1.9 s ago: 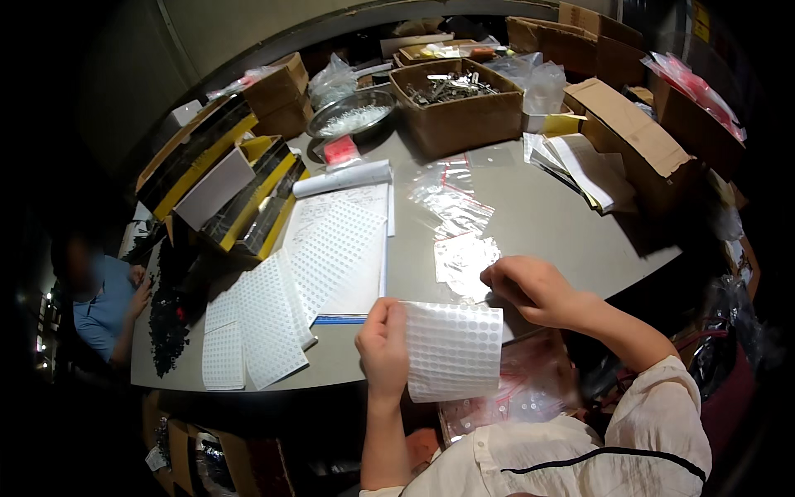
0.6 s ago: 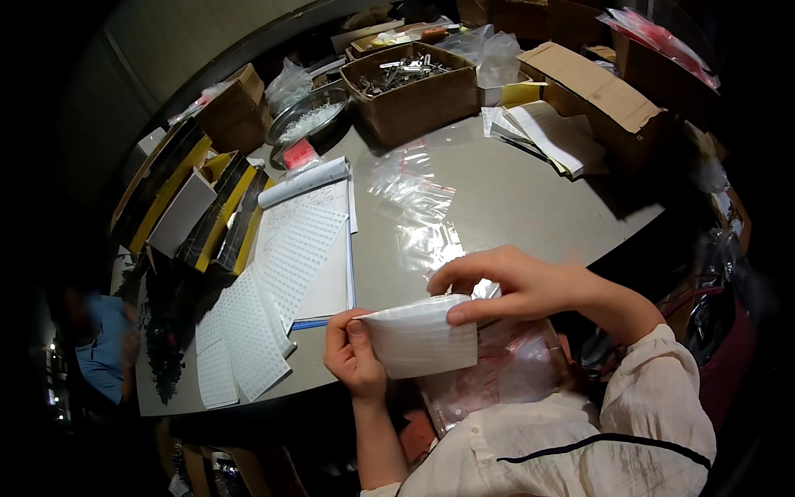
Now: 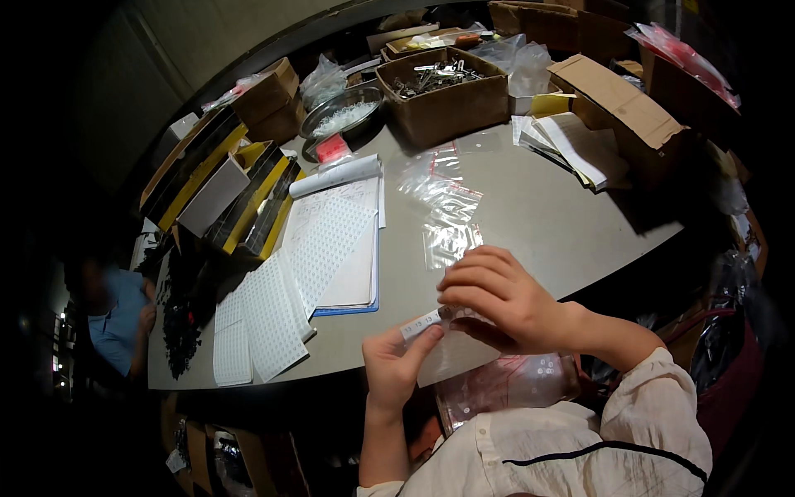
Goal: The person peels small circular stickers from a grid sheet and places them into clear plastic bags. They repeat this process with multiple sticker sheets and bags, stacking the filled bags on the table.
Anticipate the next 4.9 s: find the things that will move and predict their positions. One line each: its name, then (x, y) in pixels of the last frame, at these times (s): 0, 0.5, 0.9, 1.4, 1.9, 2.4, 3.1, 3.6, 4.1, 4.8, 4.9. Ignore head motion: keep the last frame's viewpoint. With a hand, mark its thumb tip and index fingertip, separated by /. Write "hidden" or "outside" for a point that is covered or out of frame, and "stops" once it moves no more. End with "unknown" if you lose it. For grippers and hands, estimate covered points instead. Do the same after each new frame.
partly used round-sticker sheet: (453, 345) (468, 348) (470, 352) (469, 356) (466, 342) (459, 345) (461, 358) (461, 356) (452, 347) (452, 354) (454, 355)
small clear zip bag: (452, 252) (452, 252) (477, 282) hidden hidden hidden hidden hidden hidden hidden hidden
small clear zip bag: hidden (451, 243) (451, 243) (451, 243) (443, 246) (441, 260) hidden hidden hidden hidden hidden
small clear zip bag: (457, 205) (457, 205) (457, 205) (457, 205) (457, 205) (457, 205) (457, 205) (457, 205) (449, 217) (470, 281) (465, 283)
left hand: (436, 331)/(438, 315) (452, 340)/(450, 328) (450, 340)/(455, 329) (455, 343)/(463, 335) (445, 323)/(454, 314) (430, 329)/(440, 318) (439, 336)/(450, 325) (448, 331)/(452, 325) (429, 320)/(439, 310) (430, 322)/(442, 311) (431, 324)/(445, 316)
right hand: (477, 317)/(454, 295) (490, 313)/(477, 301) (513, 284)/(505, 278) (477, 337)/(463, 324) (471, 250)/(470, 241) (477, 279)/(468, 272) (485, 317)/(466, 299) (462, 314)/(454, 305) (462, 252)/(464, 248) (507, 291)/(497, 283) (492, 300)/(480, 288)

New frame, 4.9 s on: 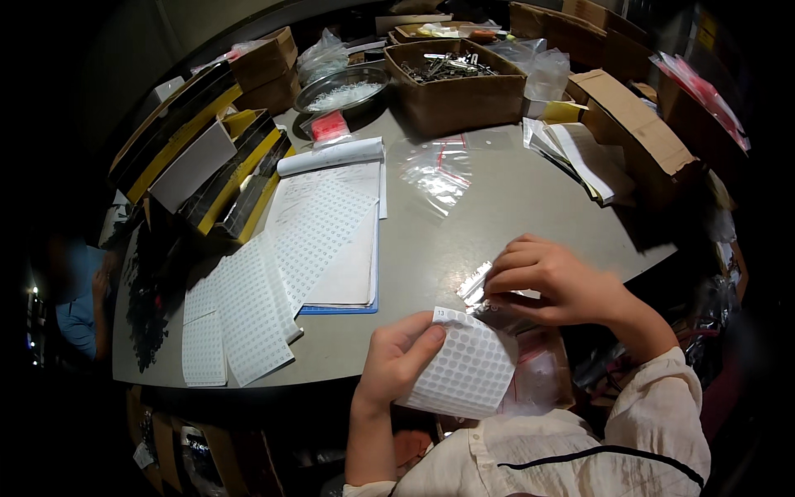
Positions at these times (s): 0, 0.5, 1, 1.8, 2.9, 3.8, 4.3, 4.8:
partly used round-sticker sheet: (465, 365) (461, 369) (466, 362) (463, 366) (458, 356) stops
small clear zip bag: (445, 190) (445, 190) (449, 191) (457, 258) (485, 280) stops
left hand: (442, 330)/(455, 322) (445, 333)/(448, 333) (446, 332)/(454, 322) (438, 338)/(451, 327) (446, 334)/(450, 317) (444, 336)/(450, 320) (435, 327)/(439, 311) (438, 330)/(438, 315)
right hand: (508, 308)/(497, 295) (463, 322)/(457, 311) (457, 225)/(450, 215) (496, 279)/(489, 272) (460, 275)/(453, 264) (523, 283)/(516, 273) (500, 250)/(502, 239) (496, 255)/(494, 248)

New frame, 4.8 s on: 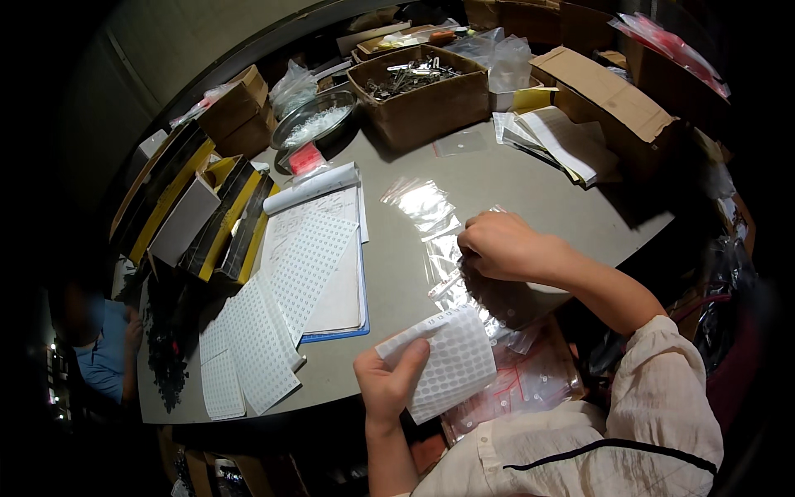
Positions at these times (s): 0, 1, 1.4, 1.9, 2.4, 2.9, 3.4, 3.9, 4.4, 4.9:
partly used round-sticker sheet: (445, 363) (445, 395) (478, 391) (469, 362) (458, 359) (464, 365) (464, 361) (448, 386) (432, 416) (414, 488)
small clear zip bag: (496, 239) (496, 239) (496, 239) (496, 239) (496, 239) (496, 239) (496, 239) (496, 239) (490, 273) (501, 326)
small clear zip bag: (447, 255) (447, 255) (447, 255) (447, 255) (447, 255) (447, 255) (451, 268) (457, 301) (463, 309) hidden
left hand: (424, 346)/(422, 331) (415, 397)/(416, 374) (466, 384)/(468, 366) (453, 349)/(456, 335) (438, 347)/(444, 329) (446, 353)/(452, 333) (446, 355)/(451, 333) (405, 394)/(414, 369) (342, 428)/(360, 409) (326, 471)/(332, 477)
right hand: (477, 261)/(475, 254) (544, 364)/(525, 357) (501, 367)/(490, 357) (502, 257)/(501, 248) (504, 304)/(481, 285) (479, 330)/(475, 322) (474, 276)/(472, 264) (506, 329)/(501, 316) (486, 299)/(477, 260) (543, 371)/(515, 361)

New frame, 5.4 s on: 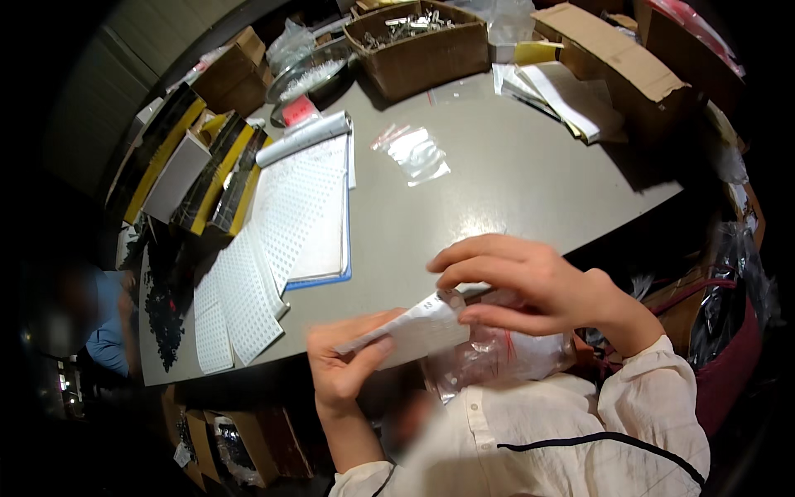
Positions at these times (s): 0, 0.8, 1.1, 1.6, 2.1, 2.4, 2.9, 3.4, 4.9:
partly used round-sticker sheet: (416, 331) (415, 259) (419, 264) (424, 274) (421, 269) (425, 273) (424, 267) stops
small clear zip bag: (424, 164) (424, 164) (424, 164) (453, 171) (479, 207) stops
small clear zip bag: hidden hidden hidden (423, 156) (423, 156) (423, 156) (421, 156) (452, 152) (465, 154)
left hand: (382, 345)/(394, 315) (405, 214)/(417, 205) (412, 218)/(422, 214) (421, 240)/(430, 229) (416, 236)/(429, 221) (417, 236)/(431, 219) (411, 224)/(422, 211) (405, 224)/(415, 209) (402, 221)/(411, 206)
right hand: (475, 309)/(455, 282) (443, 191)/(438, 184) (441, 154)/(439, 147) (486, 185)/(475, 176) (474, 223)/(455, 198) (470, 227)/(460, 211) (442, 159)/(441, 149) (482, 172)/(478, 164) (438, 150)/(432, 140)

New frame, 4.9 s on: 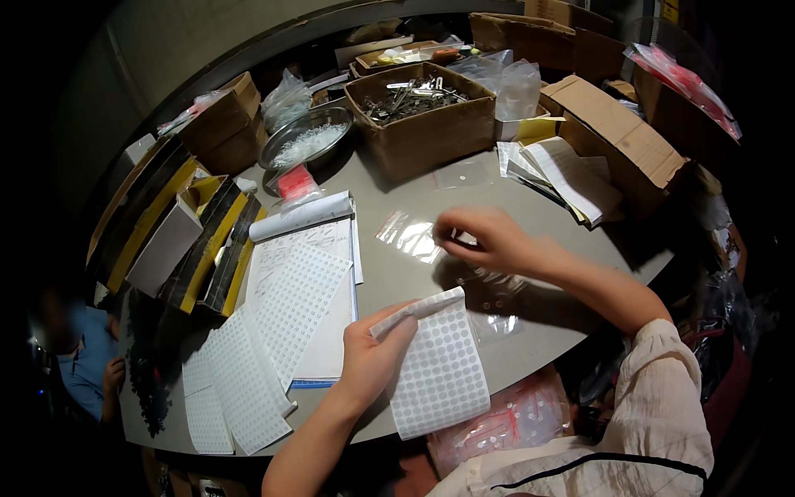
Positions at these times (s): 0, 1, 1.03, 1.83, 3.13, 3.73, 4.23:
partly used round-sticker sheet: (435, 364) (388, 301) (387, 300) (390, 260) (425, 163) (379, 216) (270, 294)
full numbered sticker sheet: (298, 307) (298, 307) (298, 307) (298, 307) (298, 307) (329, 300) (336, 312)
left hand: (413, 324)/(420, 307) (310, 267)/(323, 259) (307, 268)/(319, 258) (314, 277)/(313, 263) (283, 275)/(275, 263) (378, 296)/(364, 282) (389, 292)/(369, 269)
right hand: (447, 246)/(442, 236) (441, 301)/(428, 298) (442, 296)/(432, 292) (462, 223)/(448, 214) (499, 171)/(490, 160) (460, 207)/(444, 192) (401, 260)/(392, 230)

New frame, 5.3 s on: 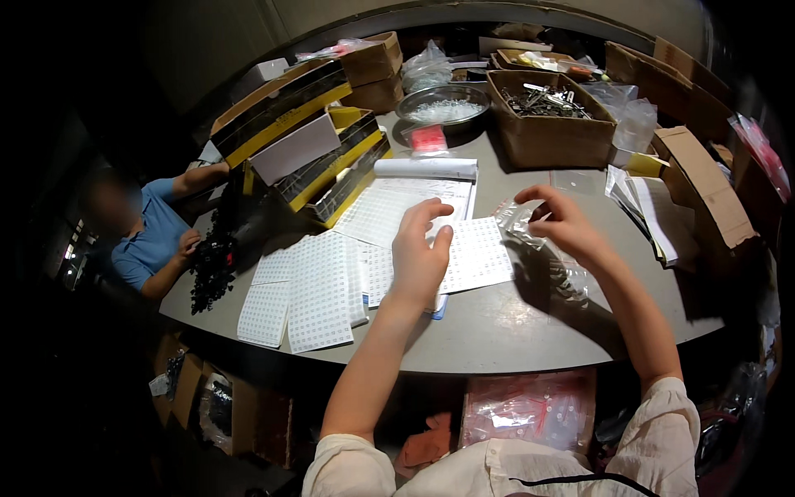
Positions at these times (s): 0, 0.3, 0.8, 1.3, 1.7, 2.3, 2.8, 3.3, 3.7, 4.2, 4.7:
full numbered sticker sheet: (447, 258) (444, 264) (457, 253) (506, 282) (501, 295) (497, 301) (488, 267) (450, 210) (436, 201) (422, 191) (425, 189)
small clear zip bag: (574, 181) (574, 181) (574, 181) (574, 181) (574, 181) (568, 182) (570, 190) (575, 220) hidden hidden hidden
small clear zip bag: (584, 257) (584, 257) (584, 257) (584, 257) (584, 257) (584, 257) (584, 257) (584, 257) (571, 284) (558, 304) hidden
small clear zip bag: (518, 224) (518, 224) (518, 224) (518, 224) (518, 224) (518, 224) (518, 224) (518, 224) (518, 224) (518, 224) (506, 339)
left hand: (451, 234)/(450, 212) (482, 266)/(473, 224) (491, 204)/(488, 189) (510, 207)/(510, 204) (509, 230)/(510, 217) (506, 237)/(512, 226) (472, 200)/(480, 190) (384, 170)/(388, 161) (374, 170)/(380, 163) (364, 166)/(375, 156) (365, 166)/(379, 158)
right hand: (528, 233)/(518, 207) (515, 267)/(509, 239) (512, 226)/(508, 213) (530, 208)/(535, 194) (523, 221)/(525, 211) (561, 171)/(562, 170) (586, 190)/(584, 186) (573, 217)/(564, 188) (567, 302)/(548, 268) (539, 328)/(544, 256) (529, 432)/(511, 380)

